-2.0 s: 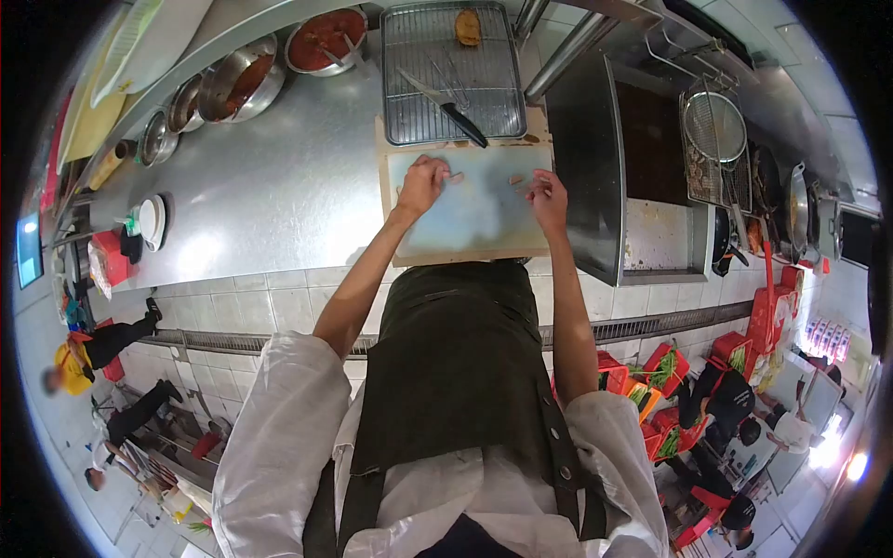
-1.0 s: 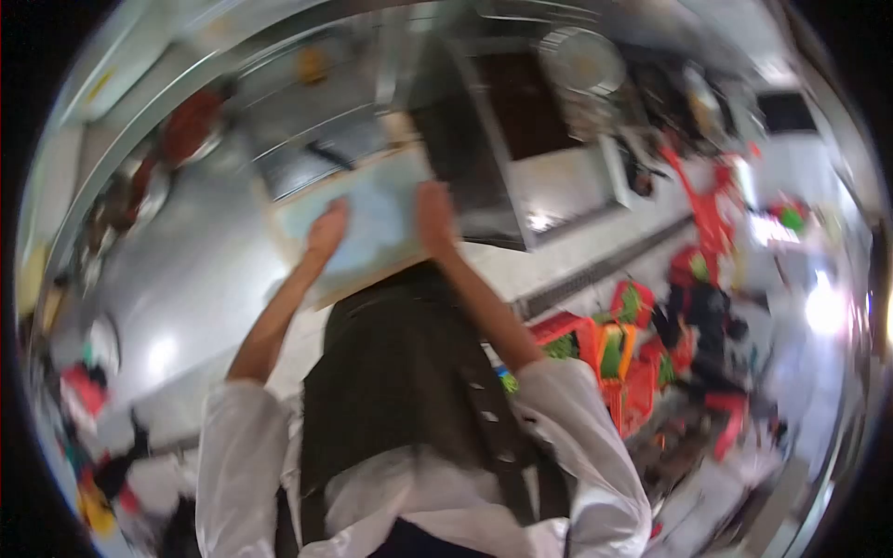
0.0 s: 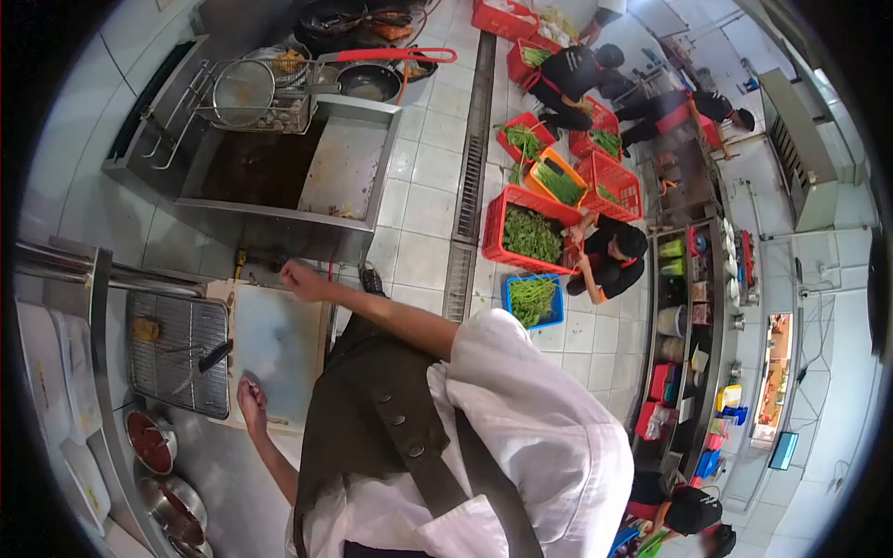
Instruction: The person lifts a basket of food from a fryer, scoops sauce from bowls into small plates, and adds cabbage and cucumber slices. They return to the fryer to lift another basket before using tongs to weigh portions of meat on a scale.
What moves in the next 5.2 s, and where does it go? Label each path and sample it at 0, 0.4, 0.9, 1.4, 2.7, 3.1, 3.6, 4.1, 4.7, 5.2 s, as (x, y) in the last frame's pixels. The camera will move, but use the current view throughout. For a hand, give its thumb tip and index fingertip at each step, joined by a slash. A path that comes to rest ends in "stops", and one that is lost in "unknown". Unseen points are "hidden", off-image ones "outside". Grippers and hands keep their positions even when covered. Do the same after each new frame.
round wire mesh strainer: (244, 93) (244, 93) (244, 93) (241, 92) (170, 333) (156, 333) stops
left hand: (242, 378)/(250, 384) (241, 354)/(248, 354) (239, 92)/(242, 103) (259, 72)/(253, 86) (244, 410)/(243, 417) (242, 401)/(229, 401) (249, 406)/(229, 402) (246, 401)/(232, 403) (241, 421)/(221, 413) (335, 393)/(324, 382)
right hand: (284, 283)/(283, 279) (293, 149)/(294, 152) (266, 83)/(268, 79) (300, 96)/(303, 80) (244, 346)/(249, 341) (234, 390)/(235, 377) (229, 393)/(233, 386) (230, 404)/(232, 399) (231, 397)/(233, 394) (288, 66)/(294, 39)

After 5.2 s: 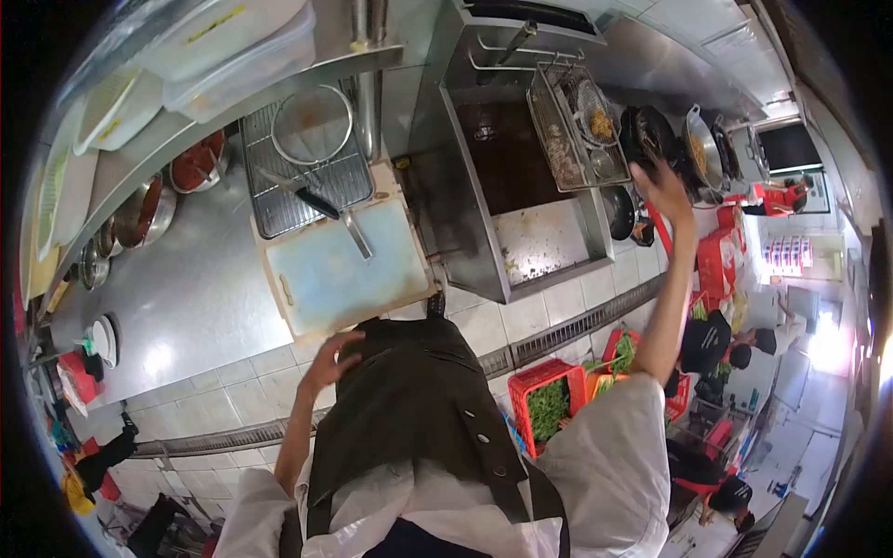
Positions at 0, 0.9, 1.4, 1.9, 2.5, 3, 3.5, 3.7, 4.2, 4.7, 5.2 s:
fryer basket with red handle: (578, 127) (546, 147) (525, 156) stops
left hand: (358, 353)/(361, 337) (374, 390)/(371, 381) (388, 423)/(385, 418) (361, 452)/(360, 451) (281, 449)/(287, 438) (270, 476)/(277, 464) (214, 518)/(212, 519) (194, 490)/(193, 488) (261, 446)/(260, 451) (234, 437)/(223, 438) (155, 359)/(156, 353)
right hand: (632, 169)/(650, 153) (589, 243)/(596, 250) (549, 236)/(562, 227) (406, 393)/(401, 383) (342, 374)/(347, 365) (220, 407)/(225, 398) (254, 400)/(258, 385) (219, 398)/(217, 391) (162, 357)/(168, 347) (163, 360)/(166, 346) (156, 365)/(157, 353)

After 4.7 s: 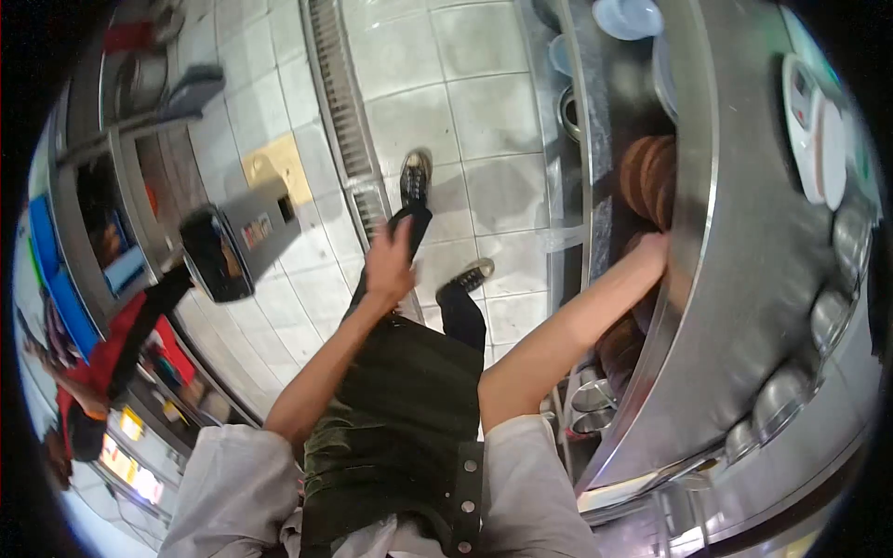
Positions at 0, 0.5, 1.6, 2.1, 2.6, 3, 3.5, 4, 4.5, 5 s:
speckled brown clay plate: hidden hidden (693, 479) (719, 415) (731, 432) (723, 416) (725, 433) (749, 373) (795, 329) (812, 330)
dark brown clay plate: hidden hidden (689, 484) (717, 425) (730, 441) (680, 450) (691, 468) stops
steel bowl of orange chili sauce: (829, 321) (829, 321) (829, 321) (829, 321) (829, 321) (829, 321) (837, 330) (809, 312) (791, 331) (784, 333)
left hand: (417, 263)/(405, 216) (679, 170)/(678, 160) (322, 378)/(324, 374) (415, 144)/(403, 115) (759, 385)/(774, 372) (731, 409)/(717, 391) (725, 427)/(723, 420) (738, 372)/(739, 366) (796, 330)/(797, 291) (814, 341)/(814, 283)
right hand: (676, 229)/(683, 232) (678, 193)/(690, 201) (663, 491)/(682, 486) (740, 416)/(744, 417) (752, 438)/(758, 440) (662, 457)/(653, 462) (825, 441)/(831, 438) (804, 387)/(807, 386) (796, 402)/(803, 399) (804, 397)/(802, 401)

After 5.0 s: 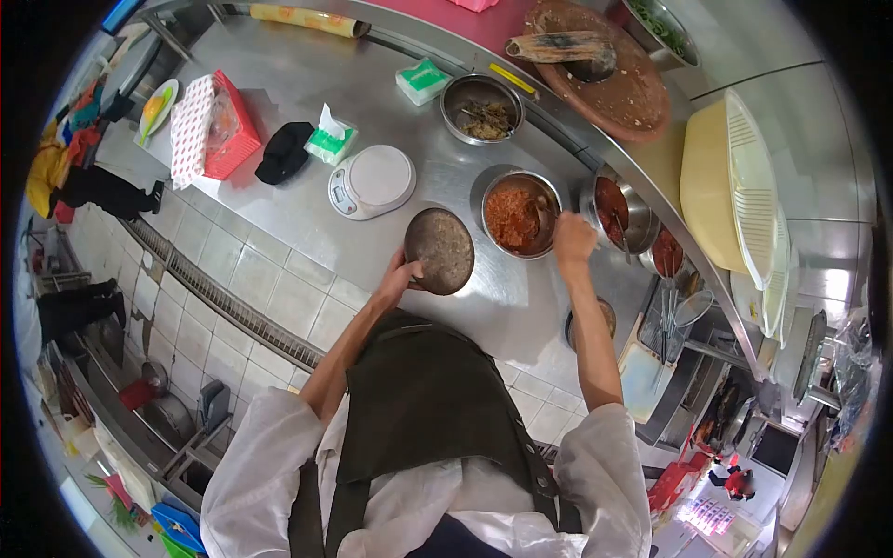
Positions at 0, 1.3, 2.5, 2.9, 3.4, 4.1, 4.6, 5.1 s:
speckled brown clay plate: (440, 251) (462, 192) (496, 202) (493, 201) (441, 191) (417, 172) (444, 187) (437, 187)
metal spoon: (539, 220) (539, 246) (541, 234) (558, 220) (543, 229) (527, 240) (539, 226) (519, 239)
left hand: (419, 270)/(419, 240) (439, 208)/(441, 183) (454, 179)/(480, 179) (447, 181)/(474, 179) (395, 186)/(414, 176) (366, 178)/(389, 163) (396, 179)/(418, 172) (389, 182)/(409, 171)
right hand: (552, 224)/(560, 224) (544, 255)/(537, 251) (554, 276)/(558, 247) (561, 269)/(569, 237) (515, 234)/(522, 228) (540, 255)/(530, 252) (551, 252)/(546, 238) (534, 262)/(530, 251)

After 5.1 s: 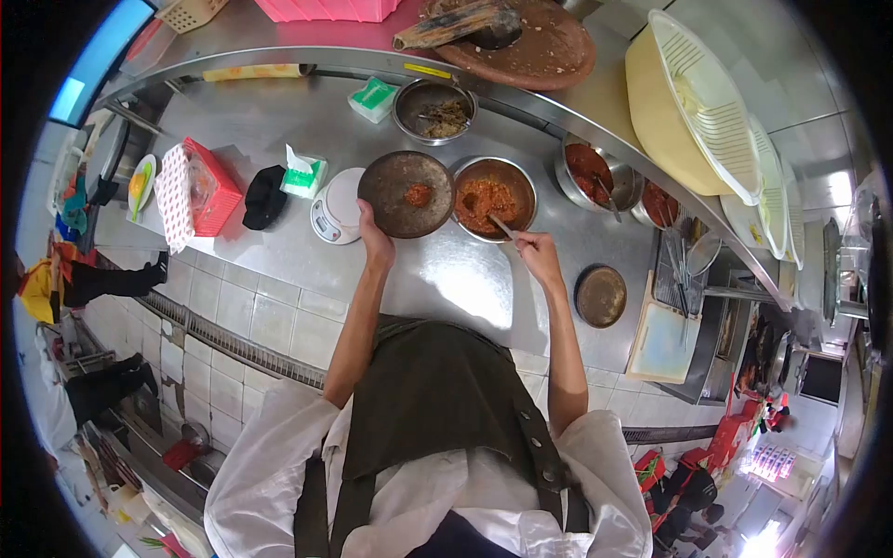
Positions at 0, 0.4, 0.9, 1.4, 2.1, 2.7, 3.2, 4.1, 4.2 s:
speckled brown clay plate: (406, 194) (401, 192) (430, 195) (434, 200) (392, 257) (442, 256) (468, 240) stops
dark brown clay plate: (600, 296) (600, 296) (600, 296) (600, 296) (600, 296) (600, 296) (600, 296) (586, 292) (575, 281)
steel bowl of orange chili sauce: (494, 198) (494, 198) (494, 198) (494, 198) (506, 202) (497, 171) (495, 163) stops
metal spoon: (500, 225) (489, 222) (483, 193) (485, 212) (510, 196) stops
left hand: (356, 201)/(375, 185) (349, 200)/(368, 186) (376, 192)/(402, 180) (381, 197)/(408, 187) (369, 262)/(368, 243) (410, 248)/(405, 246) (424, 259)/(416, 254) (574, 281)/(564, 277) (561, 272)/(550, 268)
right hand: (519, 243)/(514, 233) (502, 231)/(497, 223) (512, 240)/(508, 211) (518, 255)/(510, 222) (530, 213)/(546, 198) (533, 201)/(501, 197) (634, 242)/(627, 241) (615, 167)/(615, 160) (616, 170)/(616, 166)

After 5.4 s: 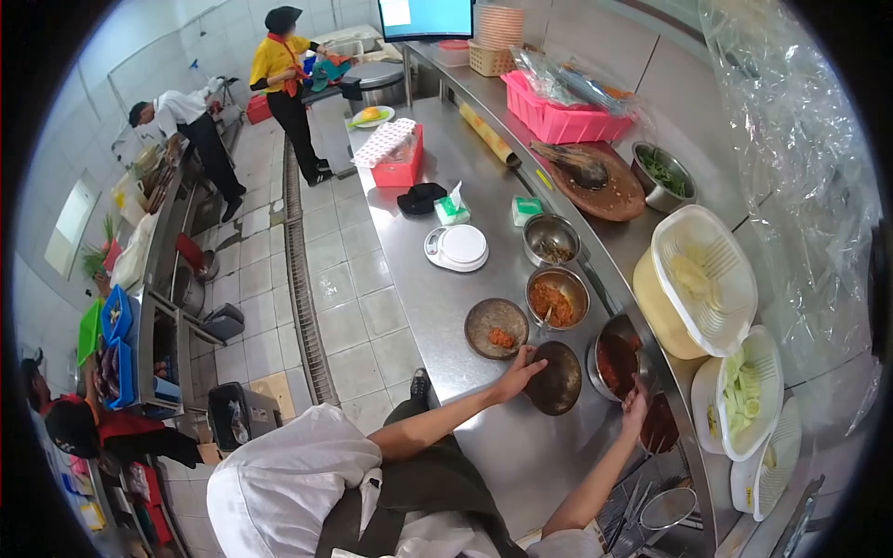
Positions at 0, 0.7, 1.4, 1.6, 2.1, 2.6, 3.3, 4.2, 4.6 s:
dark brown clay plate: (553, 378) (573, 369) (596, 340) (593, 343) (544, 362) (516, 404) (573, 423) (660, 415) (666, 418)
metal spoon: (636, 379) (634, 376) (636, 377) (636, 377) (619, 393) (622, 397) (622, 397) hidden hidden
left hand: (545, 358)/(538, 349) (566, 346)/(564, 333) (591, 321)/(585, 308) (588, 322)/(584, 311) (523, 323)/(535, 322) (501, 368)/(509, 366) (576, 386)/(577, 376) (672, 395)/(665, 392) (670, 400)/(670, 405)
right hand: (638, 377)/(635, 374) (632, 391)/(630, 388) (633, 394)/(632, 390) (633, 394)/(633, 392) (622, 405)/(623, 400) (652, 459)/(654, 463) (662, 448)/(659, 448) (665, 463)/(672, 457) (660, 480)/(676, 472)

